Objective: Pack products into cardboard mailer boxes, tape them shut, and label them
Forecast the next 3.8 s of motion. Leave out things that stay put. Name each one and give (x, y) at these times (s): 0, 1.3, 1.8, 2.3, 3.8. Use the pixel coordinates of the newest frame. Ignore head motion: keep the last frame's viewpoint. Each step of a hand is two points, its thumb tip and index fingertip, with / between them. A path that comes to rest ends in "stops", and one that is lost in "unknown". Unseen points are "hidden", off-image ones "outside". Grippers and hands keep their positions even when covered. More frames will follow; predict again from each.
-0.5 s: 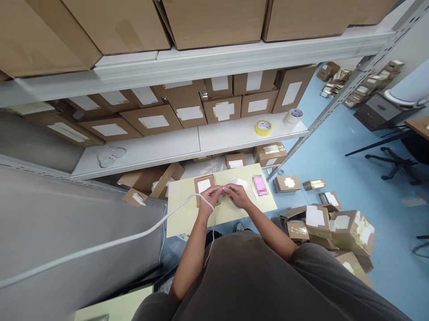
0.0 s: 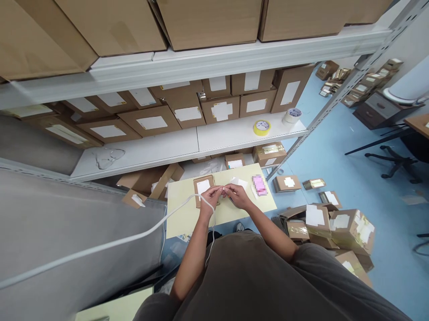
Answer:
white adhesive label: (223, 191) (212, 187) (161, 207) (109, 229) (210, 197)
white label backing strip: hidden (218, 187) (184, 191) (134, 193) hidden
left hand: (223, 188)/(224, 188) (210, 185)/(211, 186) unknown
right hand: (224, 189)/(222, 194) (215, 186)/(220, 190) (184, 192)/(190, 189) (135, 191)/(142, 193) (216, 200)/(219, 198)

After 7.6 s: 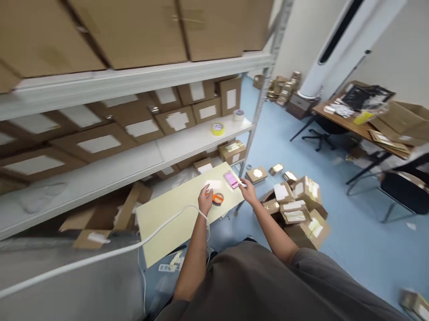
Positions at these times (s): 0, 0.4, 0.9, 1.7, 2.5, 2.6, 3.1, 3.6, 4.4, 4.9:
orange and blue tape dispenser: (217, 199) (217, 199) (213, 199) (196, 187) (184, 187) (184, 183) (186, 164) (180, 146) (185, 143) (187, 142)
left hand: (212, 188)/(210, 184) (181, 206)/(180, 202) (201, 210)/(201, 207) (175, 189)/(177, 184) (160, 187)/(168, 186) (159, 183)/(167, 182) (166, 168)/(168, 165) (164, 167)/(146, 162) (164, 166)/(166, 169) (174, 173)/(173, 179)
right hand: (239, 184)/(238, 179) (210, 189)/(207, 183) (213, 206)/(212, 200) (197, 195)/(200, 190) (186, 194)/(194, 188) (186, 190)/(194, 185) (190, 168)/(189, 163) (182, 149)/(178, 145) (188, 148)/(184, 140) (203, 171)/(200, 166)

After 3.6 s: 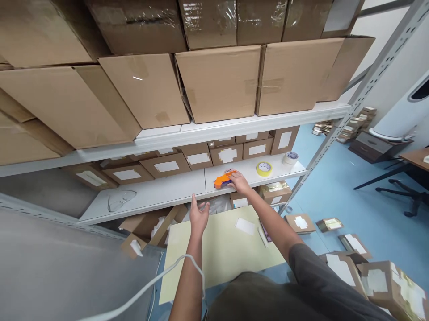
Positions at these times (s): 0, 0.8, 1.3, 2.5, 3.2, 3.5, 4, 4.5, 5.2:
orange and blue tape dispenser: (225, 179) (230, 177) stops
left hand: (208, 202)/(195, 192) (209, 205)/(210, 206) (216, 213)/(213, 218) (245, 223)/(244, 222) (227, 233)/(226, 235) (199, 258)/(199, 261) outside unknown
right hand: (227, 184)/(225, 179) (233, 184)/(231, 175) (243, 215)/(240, 208) (272, 224)/(276, 220) (260, 224)/(260, 218) (234, 240)/(232, 232) outside/(148, 317) outside unknown

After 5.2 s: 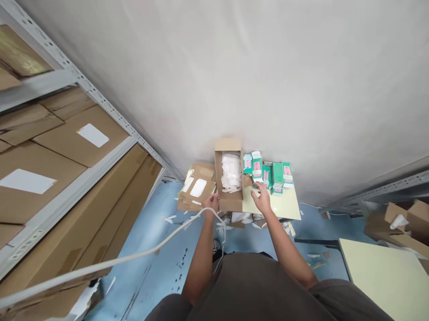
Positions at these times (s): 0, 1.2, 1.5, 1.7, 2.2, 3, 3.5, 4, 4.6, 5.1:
flattened cardboard mailer box: (197, 187) (188, 186) (180, 185) (174, 180) (255, 190) outside outside outside outside outside
left hand: (218, 193)/(219, 196) (172, 190)/(169, 192) (166, 192)/(165, 194) (157, 195)/(157, 192) (234, 201)/(231, 193) (403, 276)/(396, 264) outside unknown
right hand: (252, 191)/(252, 183) (196, 199)/(201, 190) (190, 194)/(198, 188) (185, 189)/(191, 183) (271, 220)/(274, 212) outside outside outside outside outside

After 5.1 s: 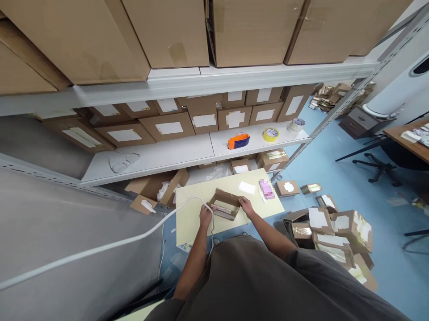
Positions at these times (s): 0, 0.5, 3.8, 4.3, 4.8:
green and pink product carton: hidden hidden outside outside (206, 222)
left hand: (217, 205)/(210, 205) (206, 204)/(201, 209) outside outside (212, 238)/(207, 229)
right hand: (238, 198)/(237, 198) (239, 196)/(240, 199) outside outside (214, 237)/(213, 228)

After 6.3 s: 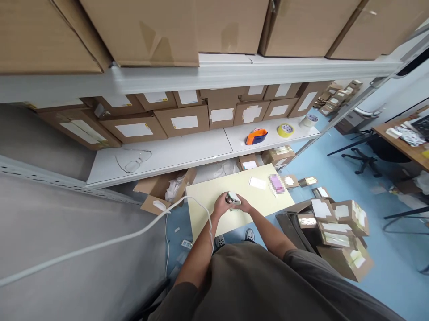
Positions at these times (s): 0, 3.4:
right hand: (233, 207)/(233, 195) (233, 175)/(234, 167)

